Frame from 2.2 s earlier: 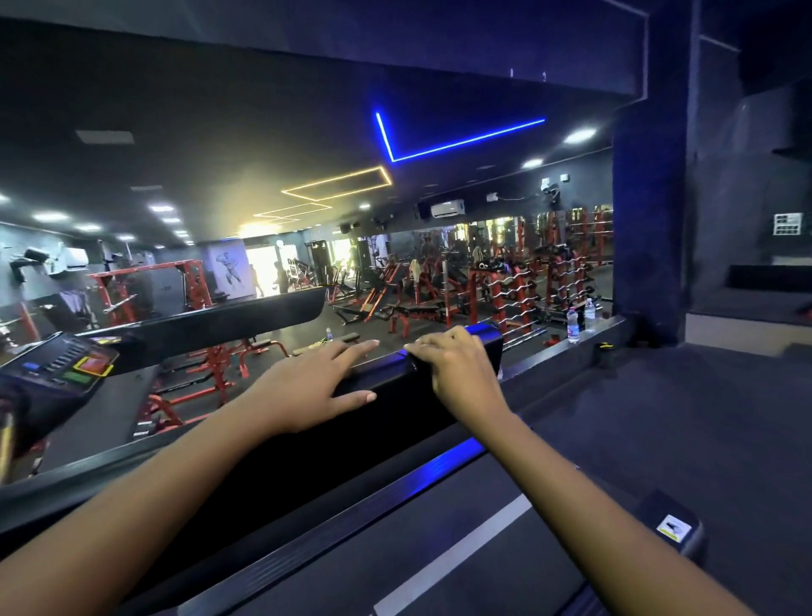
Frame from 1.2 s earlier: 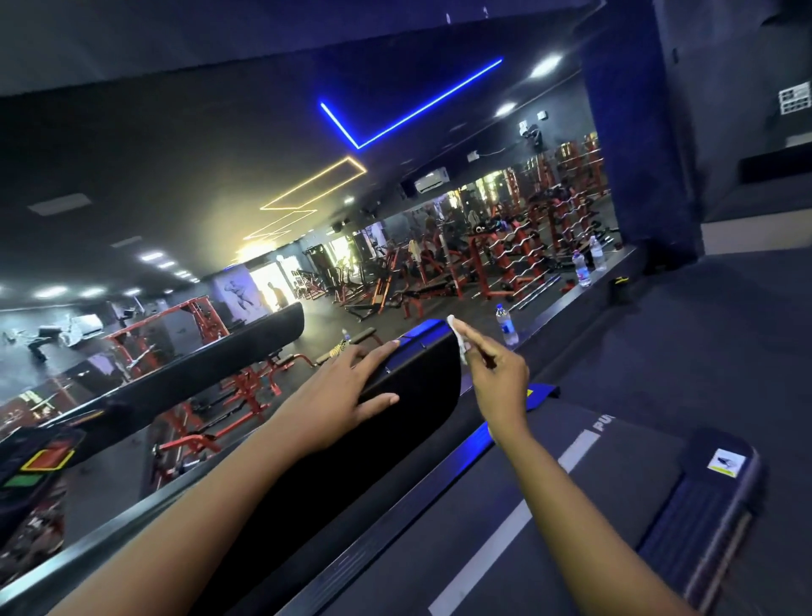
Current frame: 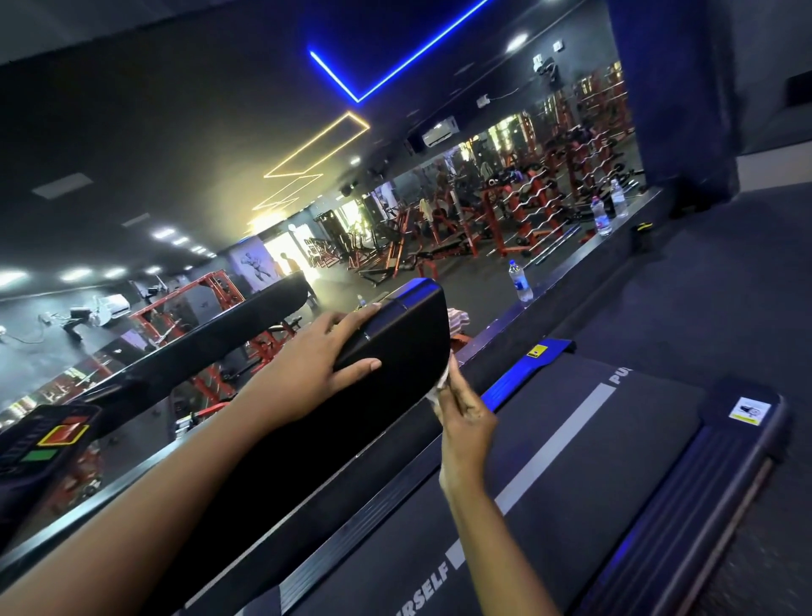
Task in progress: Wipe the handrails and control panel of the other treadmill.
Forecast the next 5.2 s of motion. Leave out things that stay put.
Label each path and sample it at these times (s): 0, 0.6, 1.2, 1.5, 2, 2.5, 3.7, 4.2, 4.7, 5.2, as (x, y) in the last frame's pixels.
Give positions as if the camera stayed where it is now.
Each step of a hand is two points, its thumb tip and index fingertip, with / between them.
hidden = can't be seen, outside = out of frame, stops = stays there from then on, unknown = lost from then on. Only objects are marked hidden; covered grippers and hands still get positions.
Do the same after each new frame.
small white wipe: (440, 378) (450, 405) (379, 452) (450, 443) (644, 482) (723, 428) (495, 313) (347, 320) (221, 374) outside
left hand: (380, 355)/(380, 292) (381, 354)/(379, 292) (380, 358)/(377, 296) (377, 359)/(367, 300) (600, 495)/(576, 435) (657, 471)/(639, 453) (480, 338)/(466, 351) (370, 358)/(350, 382) (226, 366)/(171, 383) (170, 454)/(82, 519)
right hand: (433, 386)/(447, 357) (449, 407)/(463, 381) (387, 464)/(382, 436) (460, 443)/(439, 422) (646, 501)/(631, 478) (722, 423)/(717, 423) (495, 310)/(489, 319) (354, 316)/(346, 325) (228, 369)/(213, 379) outside

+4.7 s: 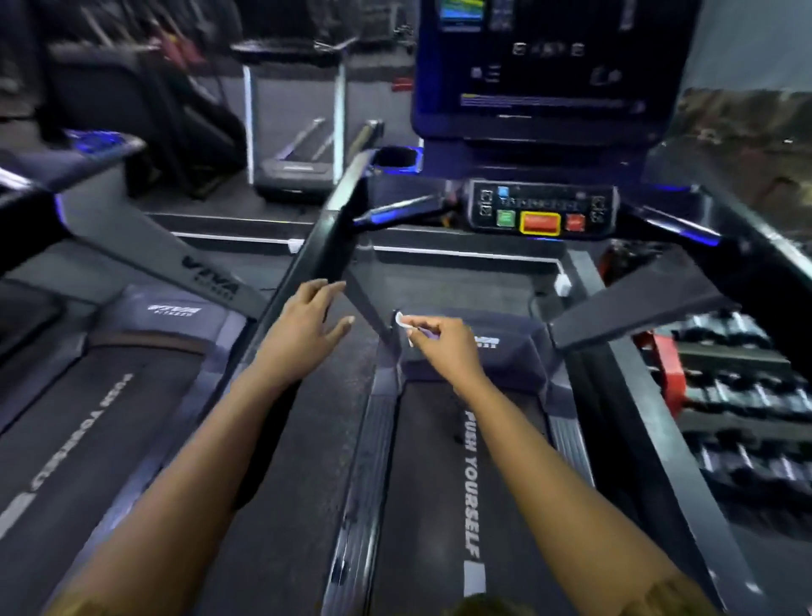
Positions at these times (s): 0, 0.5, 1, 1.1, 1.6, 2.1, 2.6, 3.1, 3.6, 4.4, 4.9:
small white wipe: (403, 321) (350, 217) (310, 255) (301, 272) (324, 215) (352, 238) (343, 270) (349, 293) (336, 297) (334, 272) (350, 244)
left hand: (343, 317)/(332, 281) (313, 292)/(288, 263) (322, 286)/(292, 259) (323, 286)/(293, 259) (323, 286)/(296, 255) (326, 285)/(298, 254) (322, 287)/(297, 253) stops
right hand: (408, 327)/(400, 315) (361, 224)/(350, 215) (322, 267)/(307, 255) (315, 284)/(297, 271) (329, 210)/(324, 215) (362, 247)/(355, 232) (346, 283)/(345, 264) (349, 299)/(349, 284) (335, 309)/(336, 293) (337, 288)/(335, 269) (355, 253)/(351, 235)

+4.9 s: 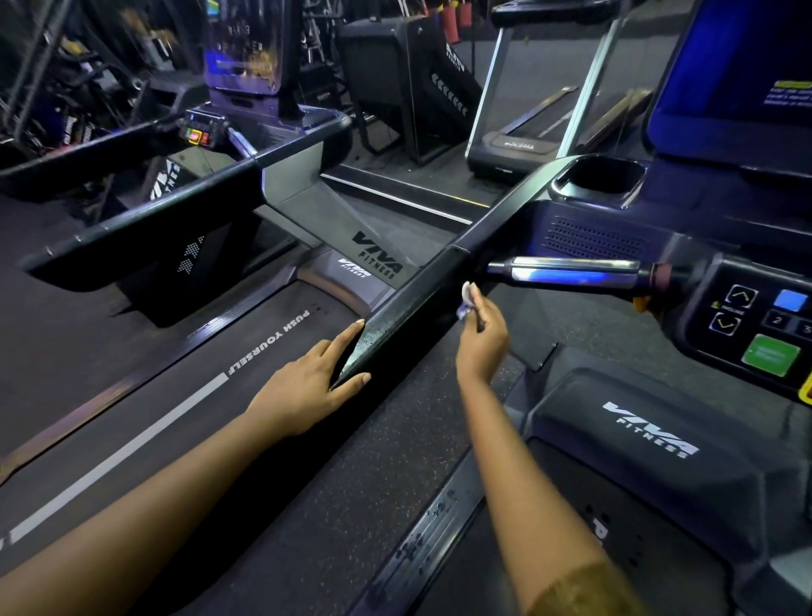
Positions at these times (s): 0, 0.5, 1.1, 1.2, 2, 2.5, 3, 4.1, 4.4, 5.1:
small white wipe: (466, 300) (376, 359) (369, 322) (337, 354) (327, 396) (433, 285) (422, 359) (425, 305) (363, 335) (345, 355)
left hand: (367, 379)/(362, 315) (371, 377)/(362, 313) (338, 387)/(325, 319) (318, 408)/(308, 336) (301, 445)/(305, 373) (297, 445)/(300, 374) (297, 444)/(301, 374) (299, 441)/(302, 373) (301, 440)/(302, 372) (226, 509)/(232, 422)
right hand: (468, 315)/(471, 289) (395, 360)/(392, 334) (384, 338)/(372, 326) (354, 370)/(344, 347) (336, 418)/(325, 389) (438, 303)/(427, 288) (423, 367)/(424, 340) (430, 320)/(426, 292) (381, 351)/(367, 332) (355, 371)/(345, 350)

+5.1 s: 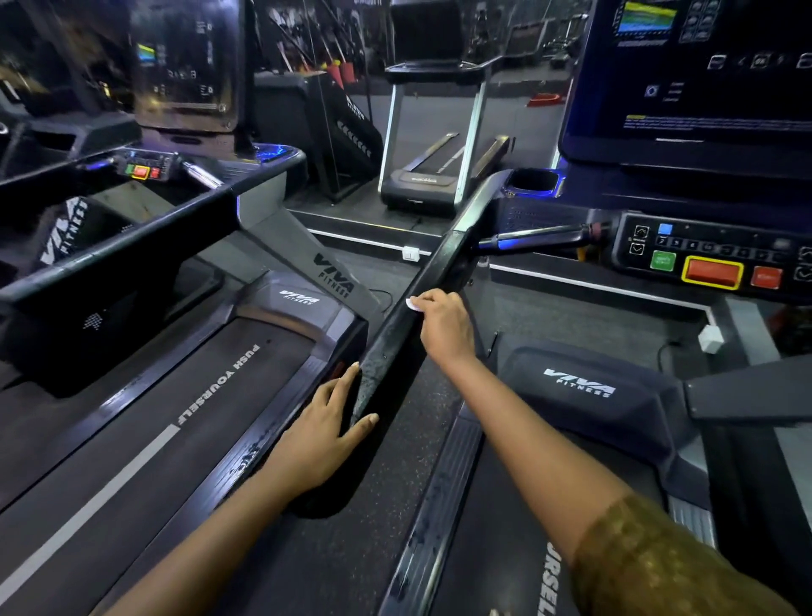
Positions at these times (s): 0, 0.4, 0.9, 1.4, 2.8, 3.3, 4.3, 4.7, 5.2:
small white wipe: (414, 304) (377, 376) (403, 378) (437, 354) (378, 392) (361, 375) (326, 451) (399, 398) (413, 421)
left hand: (376, 410)/(357, 353) (378, 411)/(359, 353) (376, 413)/(364, 357) (376, 412)/(365, 357) (371, 436)/(342, 365) (351, 442)/(322, 388) (332, 458)/(308, 404) (332, 449)/(317, 401) (335, 448)/(318, 400)
right hand: (427, 312)/(410, 302) (405, 379)/(386, 358) (410, 394)/(406, 369) (437, 366)/(428, 353) (395, 395)/(380, 368) (381, 384)/(364, 359) (355, 457)/(324, 441) (401, 414)/(396, 384) (408, 429)/(408, 409)

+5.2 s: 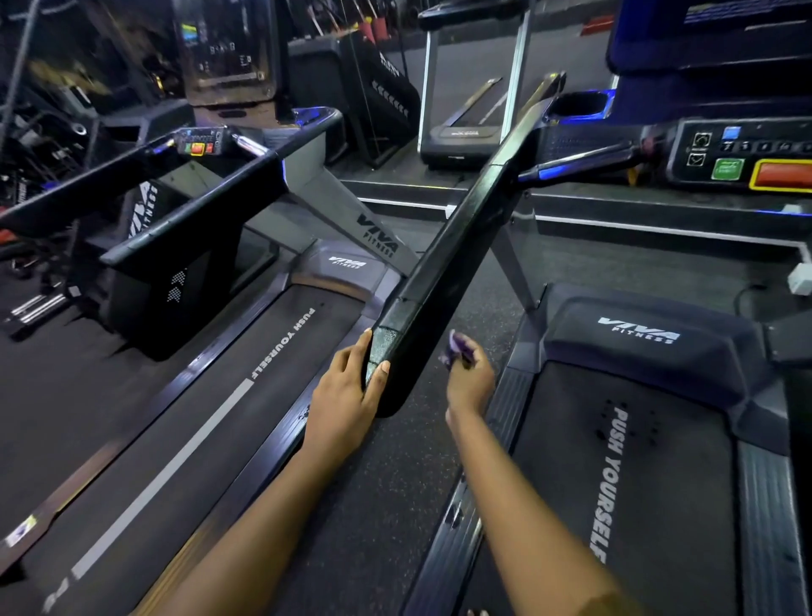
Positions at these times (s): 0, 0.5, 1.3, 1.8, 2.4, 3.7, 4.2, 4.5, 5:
small white wipe: (454, 347) (417, 389) (395, 378) (363, 359) (391, 303) (417, 400) (546, 335) (731, 336) outside
left hand: (382, 358)/(365, 320) (382, 360)/(367, 322) (361, 348)/(365, 330) (340, 341)/(346, 325) (362, 327)/(364, 303) (375, 334)/(365, 299) (500, 292)/(504, 252) (644, 296)/(654, 259) outside
right hand: (450, 354)/(450, 336) (412, 400)/(417, 381) (400, 379)/(402, 351) (382, 376)/(365, 359) (405, 316)/(393, 303) (423, 407)/(418, 374) (560, 344)/(566, 314) (743, 339)/(752, 316) outside

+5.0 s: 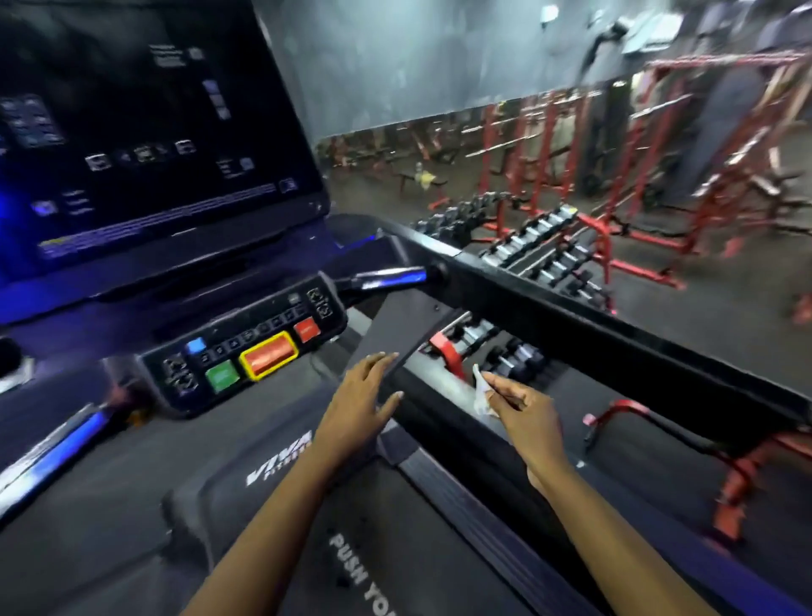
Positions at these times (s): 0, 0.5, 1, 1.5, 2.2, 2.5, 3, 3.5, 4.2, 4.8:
small white wipe: (482, 392) (493, 306) (458, 253) (487, 257) (552, 287) (493, 263) (507, 273) (575, 309) (605, 311) (583, 309)
left hand: (405, 385)/(396, 347) (442, 289)/(454, 247) (441, 283)/(454, 246) (438, 289)/(451, 256) (463, 294)/(485, 260) (457, 301)/(482, 264) (464, 294)/(484, 263) (505, 294)/(534, 268) (505, 314)/(529, 285) (512, 315)/(537, 284)
right hand: (488, 387)/(484, 369) (496, 305)/(496, 291) (460, 264)/(459, 254) (490, 273)/(487, 258) (546, 299)/(547, 282) (500, 268)/(498, 264) (506, 289)/(506, 275) (568, 330)/(579, 310) (614, 320)/(618, 309) (583, 333)/(589, 311)

